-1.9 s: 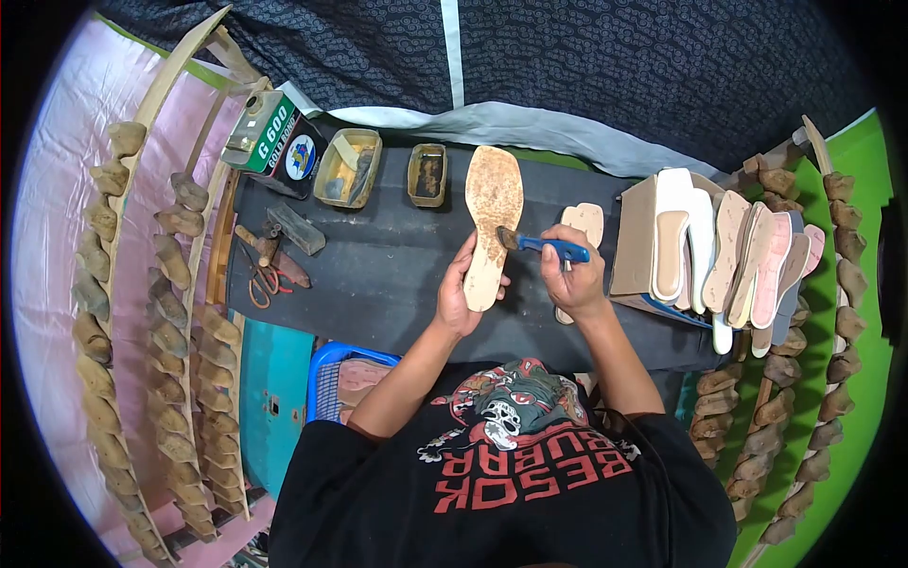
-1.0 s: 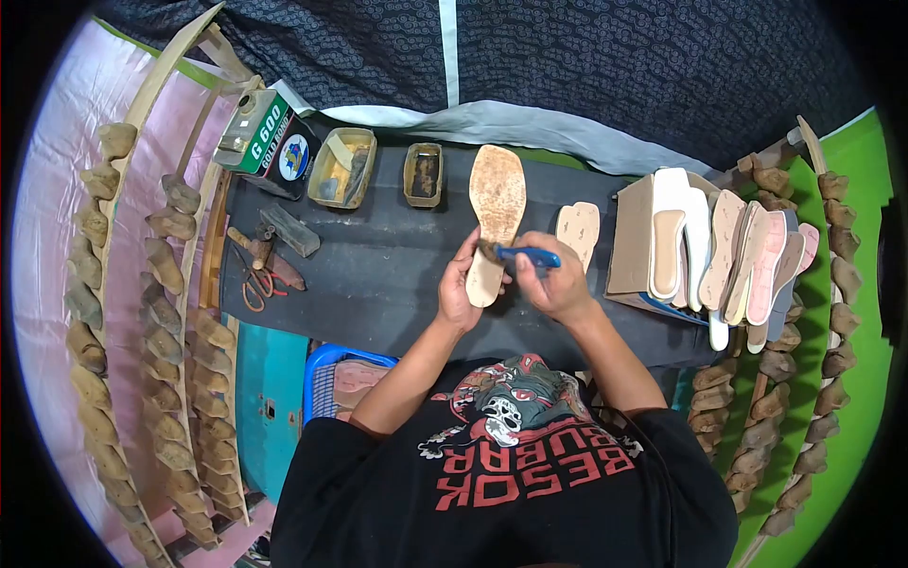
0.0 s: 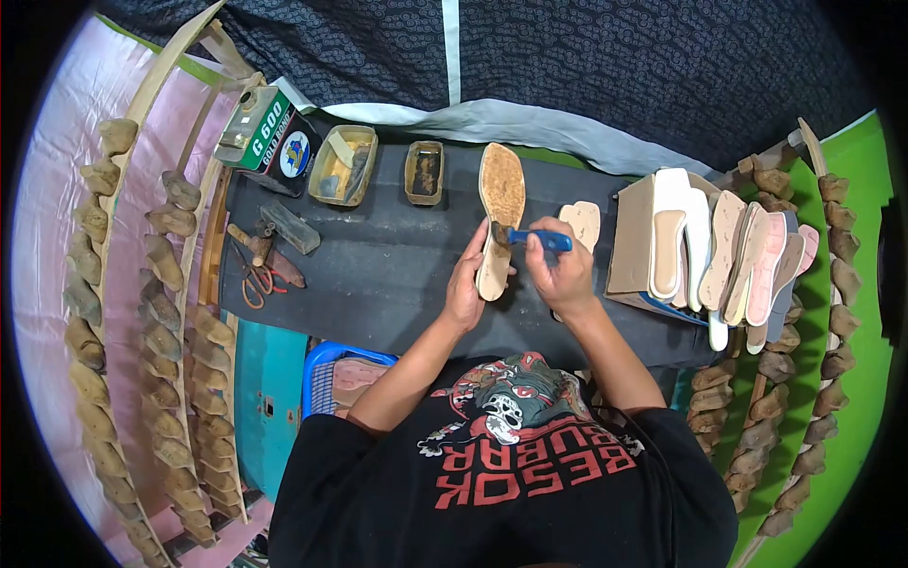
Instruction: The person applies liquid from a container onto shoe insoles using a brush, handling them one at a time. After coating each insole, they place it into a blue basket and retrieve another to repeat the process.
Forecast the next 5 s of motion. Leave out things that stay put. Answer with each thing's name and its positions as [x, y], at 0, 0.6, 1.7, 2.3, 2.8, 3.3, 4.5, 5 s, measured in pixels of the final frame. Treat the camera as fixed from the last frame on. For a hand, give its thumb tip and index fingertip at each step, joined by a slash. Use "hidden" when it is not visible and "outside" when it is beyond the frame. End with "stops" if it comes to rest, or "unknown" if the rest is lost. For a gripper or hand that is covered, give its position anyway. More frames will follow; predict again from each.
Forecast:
blue-handled brush: [535, 237] [518, 258] [506, 231] [446, 176] [436, 169] [504, 214] [538, 232] [524, 237]
tan insole: [499, 219] [498, 216] [485, 226] [446, 258] [434, 258] [461, 206] [492, 180] [501, 192]
left hand: [480, 255]/[490, 223] [475, 244]/[484, 215] [458, 251]/[475, 227] [420, 277]/[438, 257] [405, 277]/[428, 261] [435, 224]/[456, 209] [466, 215]/[490, 204] [468, 222]/[494, 207]
right hand: [526, 242]/[534, 229] [519, 256]/[523, 245] [505, 234]/[509, 221] [443, 175]/[448, 170] [438, 168]/[442, 163] [502, 209]/[505, 205] [531, 242]/[540, 224] [518, 255]/[524, 232]

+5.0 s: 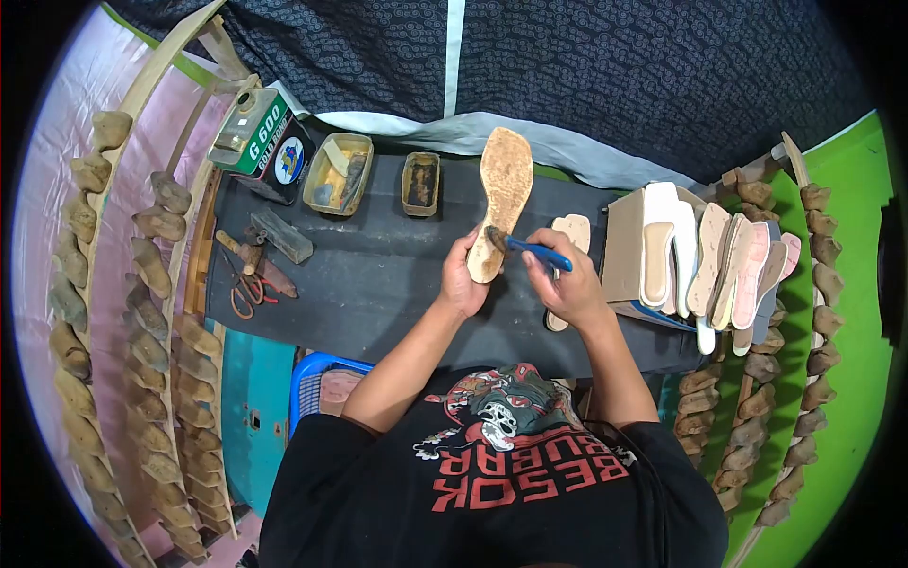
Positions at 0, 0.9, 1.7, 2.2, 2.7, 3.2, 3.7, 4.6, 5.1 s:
blue-handled brush: [531, 248] [554, 247] [545, 260] [549, 255] [554, 254] [547, 264] [550, 259] [570, 255] [571, 256]
tan insole: [502, 204] [525, 211] [524, 212] [515, 213] [519, 213] [513, 210] [506, 202] [510, 200] [512, 199]
left hand: [470, 233]/[494, 219] [486, 238]/[515, 222] [491, 236]/[519, 219] [497, 240]/[513, 215] [506, 244]/[516, 216] [503, 240]/[510, 213] [493, 233]/[504, 207] [503, 231]/[509, 203] [505, 228]/[510, 200]
right hand: [524, 265]/[531, 243] [542, 259]/[551, 242] [535, 264]/[541, 249] [541, 252]/[548, 243] [548, 245]/[555, 241] [540, 257]/[547, 253] [542, 253]/[548, 249] [563, 249]/[570, 247] [564, 248]/[572, 246]

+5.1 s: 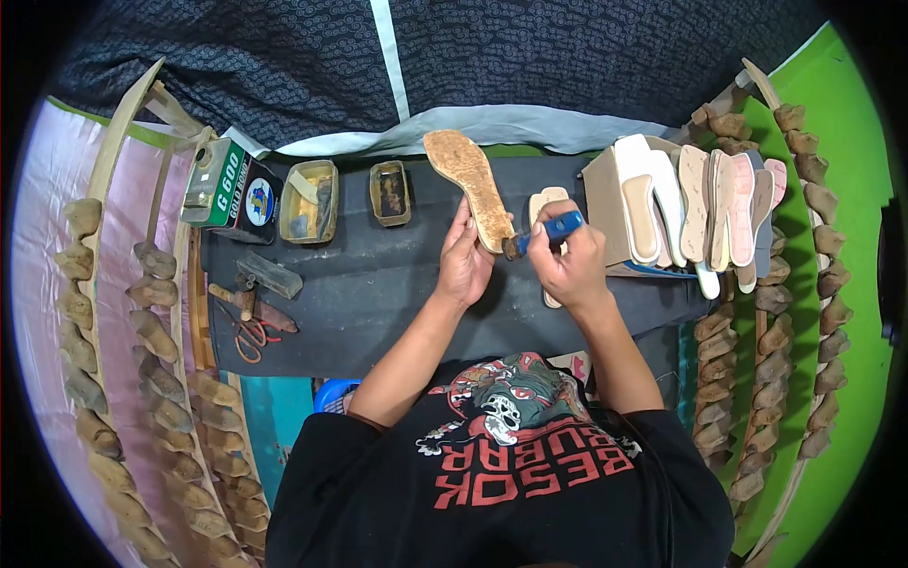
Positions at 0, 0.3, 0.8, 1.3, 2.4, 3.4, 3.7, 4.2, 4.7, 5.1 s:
blue-handled brush: [543, 234] [532, 240] [549, 235] [546, 237] [530, 246] [550, 238] [548, 234] [547, 208] [441, 204] [406, 215]
tan insole: [477, 189] [481, 190] [488, 185] [487, 187] [478, 183] [482, 182] [483, 185] [475, 228] [439, 301] [396, 314]
left hand: [476, 220]/[476, 190] [475, 219]/[476, 191] [478, 218]/[483, 188] [476, 220]/[480, 190] [472, 219]/[470, 187] [470, 218]/[467, 184] [463, 216]/[470, 190] [467, 264]/[474, 232] [435, 340]/[444, 298] [388, 352]/[396, 310]
right hand: [534, 229]/[542, 224] [523, 235]/[530, 230] [542, 227]/[552, 223] [536, 234]/[545, 227] [524, 244]/[528, 234] [546, 233]/[553, 227] [545, 229]/[551, 223] [545, 216]/[549, 200] [445, 214]/[438, 196] [403, 225]/[393, 210]

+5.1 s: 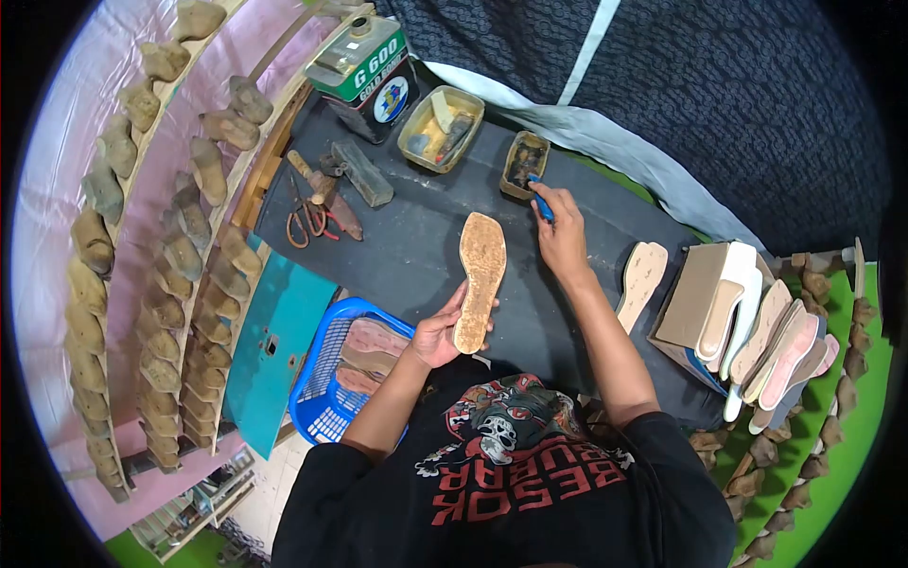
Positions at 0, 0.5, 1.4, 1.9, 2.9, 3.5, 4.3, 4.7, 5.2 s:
tan insole: [480, 281] [453, 251] [480, 357] [375, 371] [334, 411] [337, 394] [358, 397] hidden hidden
left hand: [456, 313]/[478, 276] [438, 287]/[461, 250] [482, 366]/[474, 331] [410, 372]/[401, 337] [369, 418]/[364, 405] [379, 393]/[376, 389] [424, 382]/[433, 370] [528, 356]/[541, 343] [615, 329]/[607, 304]
right hand: [536, 204]/[535, 186] [536, 204]/[528, 176] [502, 354]/[486, 336] [431, 352]/[420, 337] [373, 406]/[378, 412] [370, 400]/[369, 396] [442, 365]/[440, 359] [530, 370]/[521, 360] [613, 347]/[645, 319]

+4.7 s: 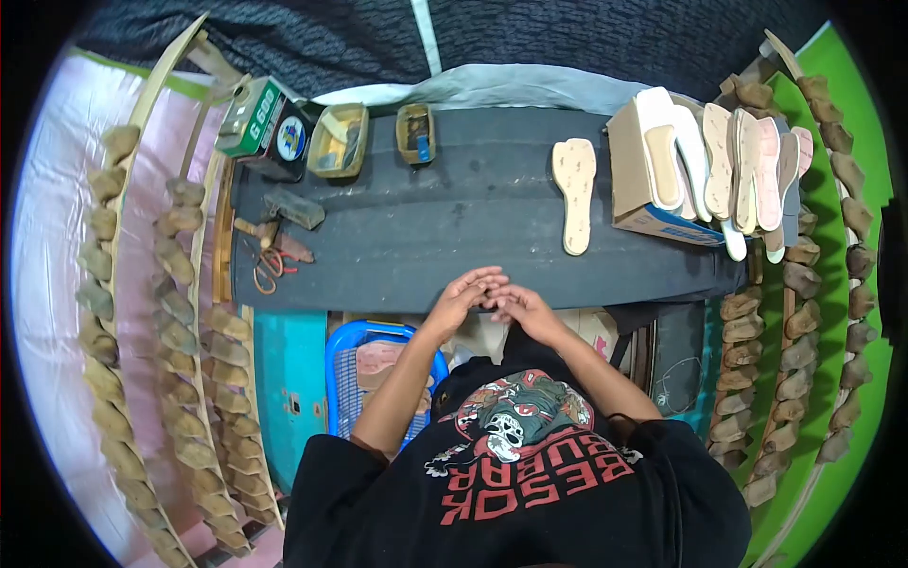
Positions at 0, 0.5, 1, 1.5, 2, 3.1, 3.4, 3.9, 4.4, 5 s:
blue-handled brush: [423, 145] [423, 145] [423, 145] [423, 145] [423, 145] [439, 128] [443, 127] [477, 112] [551, 106] [506, 114]
tan insole: [573, 196] [576, 192] [554, 191] [489, 188] [465, 188] [474, 211] [463, 201] [474, 189] [506, 188] [505, 191]
left hand: [486, 284]/[498, 270] [563, 225]/[550, 211] [547, 201]/[556, 200] [470, 189]/[498, 196] [446, 190]/[474, 193] [457, 199]/[480, 199] [447, 204]/[469, 204] [457, 194]/[481, 193] [488, 196]/[514, 201] [488, 203]/[514, 201]
right hand: [500, 300]/[490, 297] [574, 244]/[588, 202] [555, 244]/[568, 206] [493, 195]/[501, 181] [473, 191]/[483, 169] [436, 129]/[437, 122] [443, 123]/[444, 117] [484, 106]/[480, 99] [563, 87]/[556, 91] [507, 107]/[508, 102]

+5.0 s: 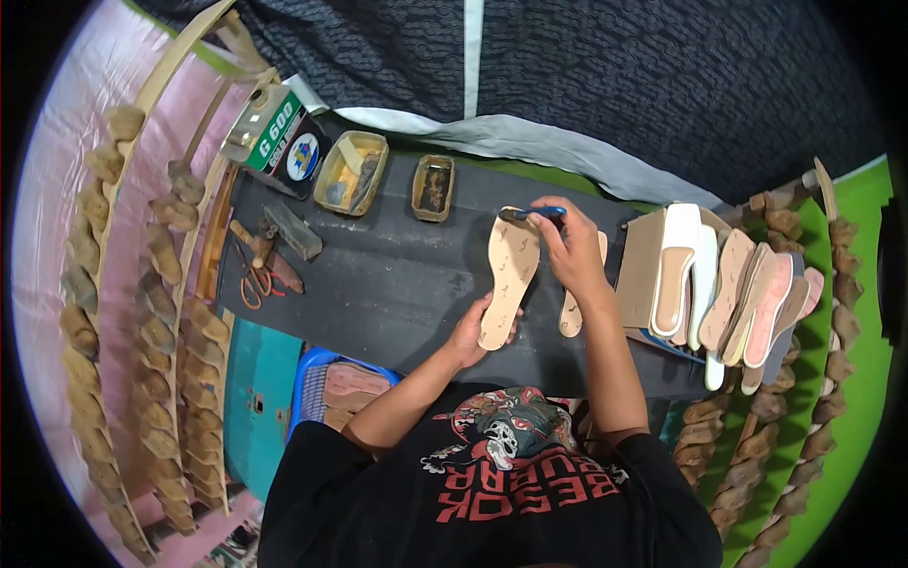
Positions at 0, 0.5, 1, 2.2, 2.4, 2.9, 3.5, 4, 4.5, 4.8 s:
blue-handled brush: [533, 213] [529, 220] [560, 226] [584, 238] [571, 249] [554, 254] [557, 266] [553, 274] [552, 289] [575, 268]
tan insole: [509, 277] [503, 277] [526, 285] [518, 282] [519, 276] [509, 276] [512, 281] [510, 289] [510, 293] [520, 297]
left hand: [489, 293]/[515, 296] [483, 295]/[506, 295] [504, 297]/[525, 299] [497, 297]/[520, 302] [497, 291]/[521, 297] [489, 293]/[513, 299] [490, 296]/[516, 304] [490, 303]/[515, 311] [489, 308]/[514, 318] [496, 311]/[521, 323]
right hand: [537, 216]/[539, 209] [530, 226]/[535, 218] [559, 233]/[566, 223] [587, 246]/[595, 237] [574, 257]/[583, 245] [559, 261]/[565, 252] [562, 276]/[570, 267] [555, 285]/[564, 274] [555, 298]/[565, 283] [580, 279]/[589, 269]

